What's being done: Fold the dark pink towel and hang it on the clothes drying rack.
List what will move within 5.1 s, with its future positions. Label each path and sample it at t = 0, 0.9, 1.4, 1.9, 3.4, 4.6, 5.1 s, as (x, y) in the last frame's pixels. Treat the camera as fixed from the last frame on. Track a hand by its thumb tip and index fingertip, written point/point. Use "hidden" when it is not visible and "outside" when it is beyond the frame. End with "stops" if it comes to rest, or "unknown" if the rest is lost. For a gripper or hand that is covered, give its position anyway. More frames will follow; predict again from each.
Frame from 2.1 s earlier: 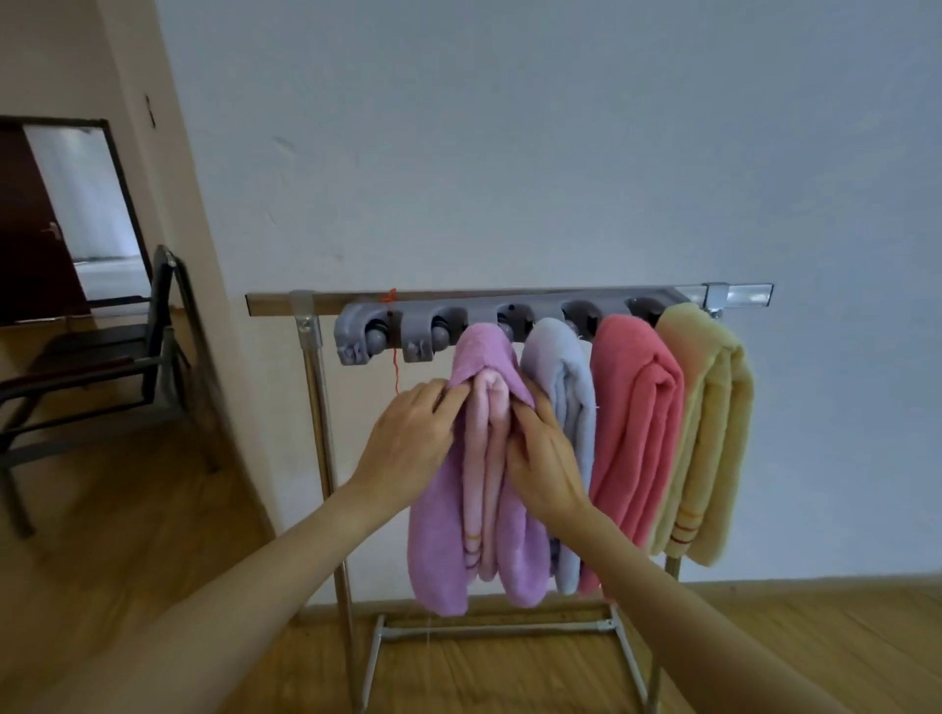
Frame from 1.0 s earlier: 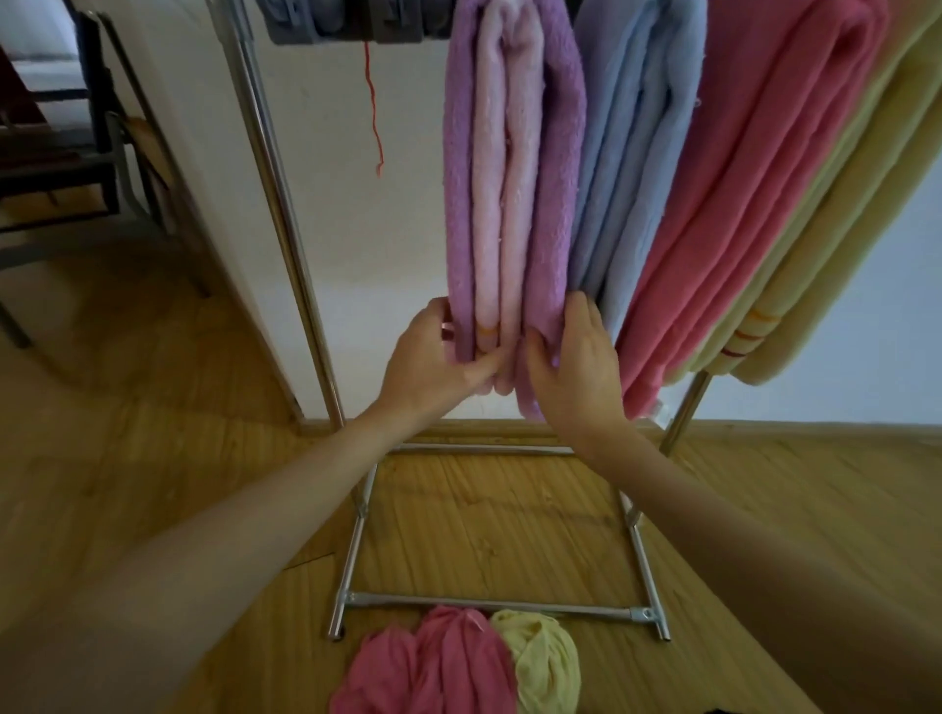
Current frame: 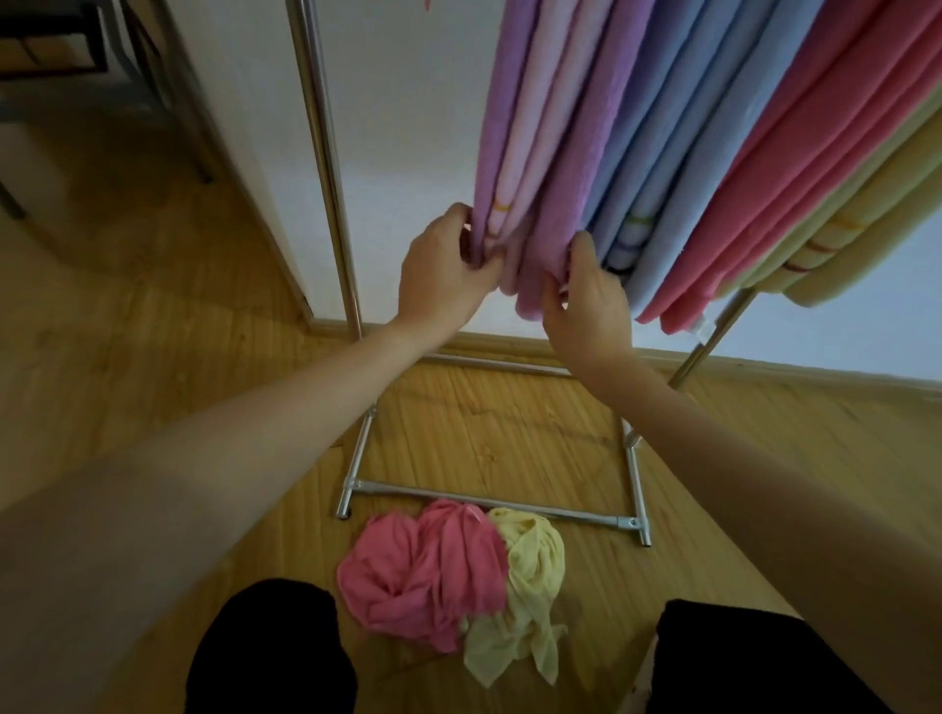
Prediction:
purple towel: (577, 155) hidden hidden hidden outside stops
dark pink towel: (459, 568) (459, 568) (461, 576) (464, 568) (509, 599) (504, 692) (496, 694)
left hand: (504, 246)/(484, 240) (448, 553)/(447, 537) (472, 519)/(490, 506) (475, 527)/(473, 515) (401, 406)/(433, 452) (536, 583)/(551, 642) (460, 612)/(462, 658)
right hand: (549, 268)/(564, 250) (487, 561)/(489, 532) (494, 544)/(497, 549) (523, 526)/(522, 528) (733, 611)/(730, 660) outside outside

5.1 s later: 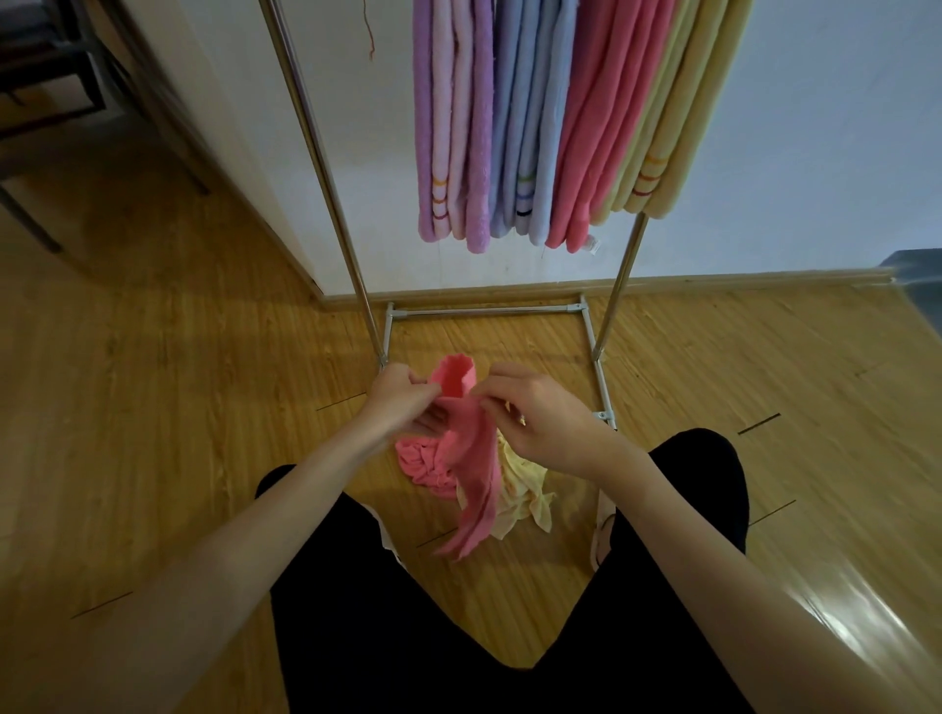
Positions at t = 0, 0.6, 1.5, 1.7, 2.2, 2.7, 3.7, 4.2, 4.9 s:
dark pink towel: (471, 449) (498, 444) (500, 439) (517, 445) (507, 425) (495, 417) (512, 388) (542, 360) (479, 404)
left hand: (439, 393)/(443, 411) (414, 363)/(433, 360) (449, 422)/(508, 412) (480, 419)/(484, 414) (530, 351)/(524, 350) (545, 322)/(528, 319) (495, 431)/(457, 329) (512, 445)/(505, 434) (536, 357)/(537, 374)
right hand: (482, 401)/(469, 406) (574, 371)/(560, 370) (557, 324)/(528, 320) (562, 322)/(534, 315) (568, 312)/(550, 301) (552, 314)/(525, 295) (550, 294)/(529, 280) (642, 258)/(632, 234) (567, 410)/(525, 372)

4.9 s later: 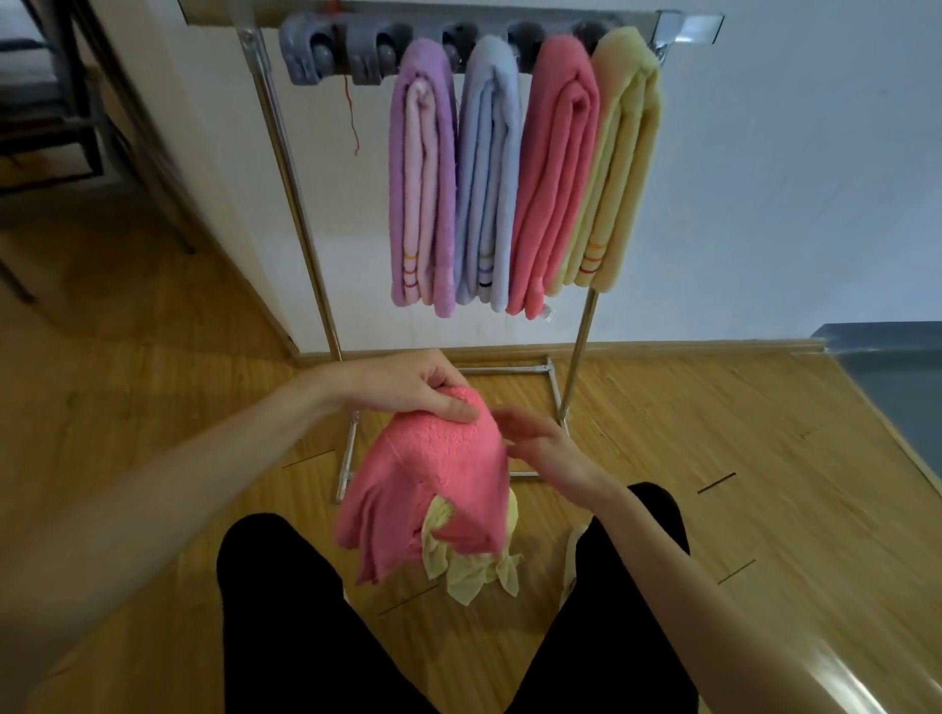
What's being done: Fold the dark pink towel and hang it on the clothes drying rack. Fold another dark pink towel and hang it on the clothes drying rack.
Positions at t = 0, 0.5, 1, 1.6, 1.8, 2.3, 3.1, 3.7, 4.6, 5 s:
dark pink towel: (439, 456) (405, 402) (210, 171) outside outside (281, 120) (332, 182) (371, 201) stops
dark pink towel: (396, 522) (396, 522) (396, 522) (396, 522) (396, 522) (396, 522) (396, 522) (396, 522) (405, 514) (406, 489)
left hand: (482, 411)/(482, 426) (425, 383)/(420, 391) (320, 252)/(346, 265) (271, 57)/(284, 16) (296, 65)/(302, 25) (320, 125)/(333, 94) (377, 276)/(368, 257) (378, 471)/(373, 463) (390, 505)/(393, 513) (384, 460)/(390, 460)
right hand: (517, 462)/(480, 426) (476, 389)/(491, 398) (437, 284)/(403, 298) (340, 99)/(349, 47) (337, 117)/(363, 51) (373, 148)/(378, 82) (398, 248)/(404, 206) (438, 471)/(425, 446) (428, 510)/(415, 492) (435, 503)/(426, 493)

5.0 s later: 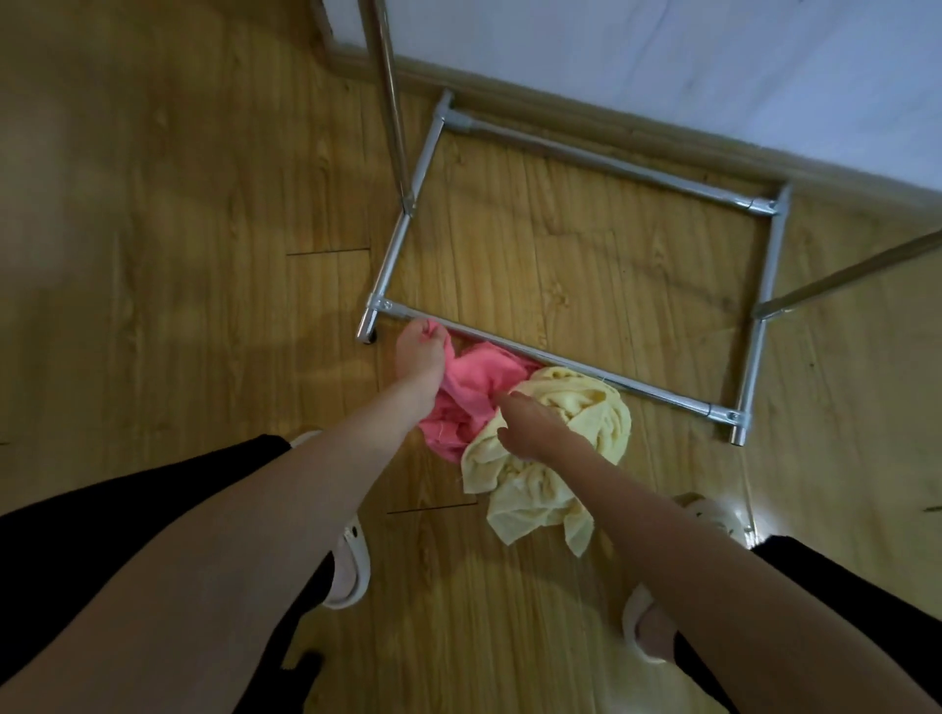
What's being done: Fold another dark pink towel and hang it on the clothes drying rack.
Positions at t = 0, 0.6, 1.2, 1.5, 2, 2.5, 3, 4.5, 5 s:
dark pink towel: (464, 390) (627, 662) hidden hidden hidden hidden hidden hidden hidden
left hand: (438, 328)/(447, 337) (813, 467)/(833, 514) unknown
right hand: (506, 424)/(495, 394) (705, 509)/(700, 384) unknown

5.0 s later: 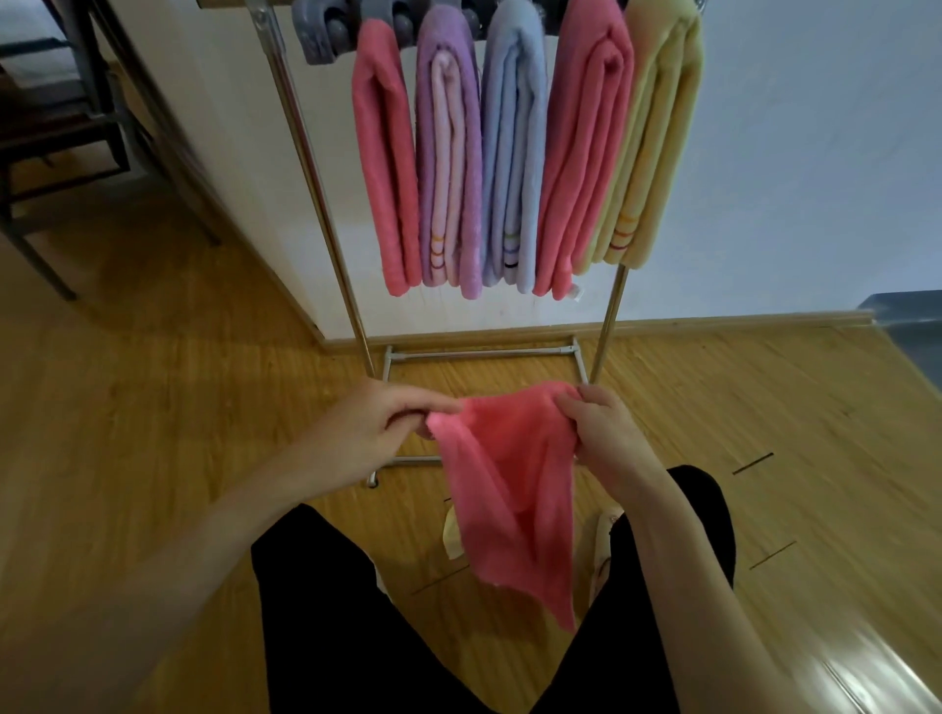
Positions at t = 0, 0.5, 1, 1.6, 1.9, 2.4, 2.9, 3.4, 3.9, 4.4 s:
dark pink towel: (512, 486) (514, 471) (496, 470) (509, 471) (533, 472) (512, 430) (498, 421) (505, 465) (516, 503) (481, 478)
left hand: (426, 417)/(469, 402) (537, 390)/(539, 389) (532, 383)/(536, 371) (514, 383)/(515, 375) (474, 455)/(480, 428) (435, 335)/(430, 305) (431, 325)/(430, 320) (427, 448)/(477, 438) (498, 470)/(506, 479) (496, 379)/(505, 378)
right hand: (562, 399)/(548, 418) (550, 378)/(525, 367) (536, 389)/(514, 369) (542, 390)/(520, 370) (571, 379)/(549, 368) (608, 344)/(588, 333) (595, 332)/(576, 316) (568, 324)/(550, 311) (548, 345)/(527, 338) (519, 358)/(498, 343)

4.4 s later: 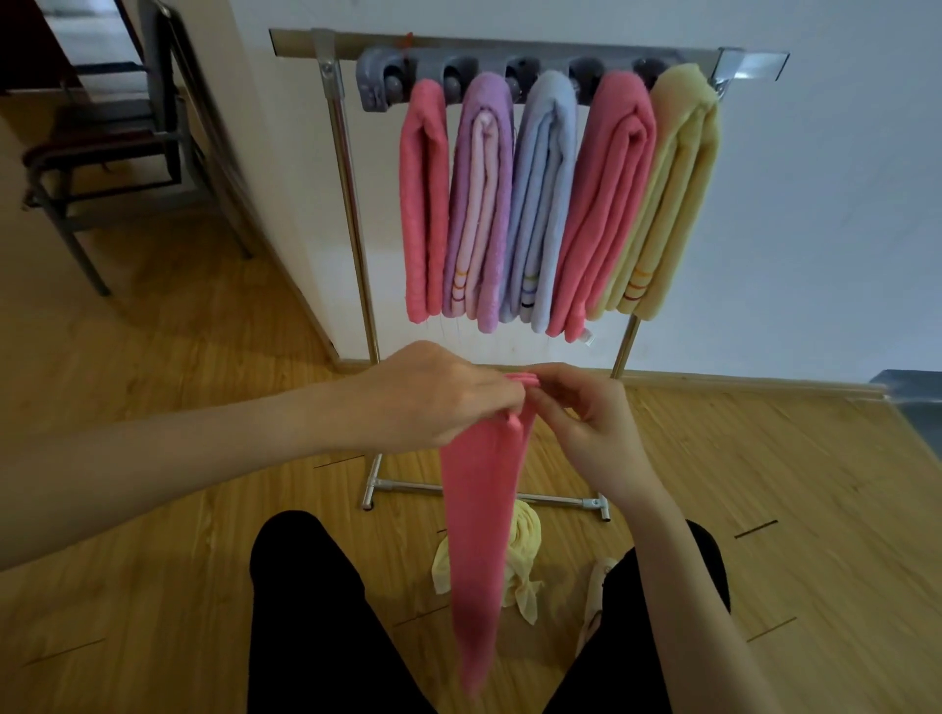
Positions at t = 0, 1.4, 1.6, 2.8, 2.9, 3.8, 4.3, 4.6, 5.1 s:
dark pink towel: (481, 501) (489, 450) (479, 448) (458, 461) (467, 463) (444, 340) (414, 106) (409, 29) (388, 190)
left hand: (504, 407)/(513, 407) (478, 440)/(448, 333) (469, 512)/(463, 462) (496, 414)/(499, 425) (501, 415)/(509, 425) (389, 317)/(415, 320) (354, 127)/(379, 89) (349, 53)/(372, 27) (391, 88)/(409, 55)
right hand: (527, 390)/(509, 374) (525, 338)/(516, 318) (509, 340)/(502, 322) (528, 455)/(527, 444) (522, 429)/(503, 414) (495, 338)/(466, 344) (474, 111)/(443, 105) (451, 73)/(449, 63) (423, 112)/(431, 81)

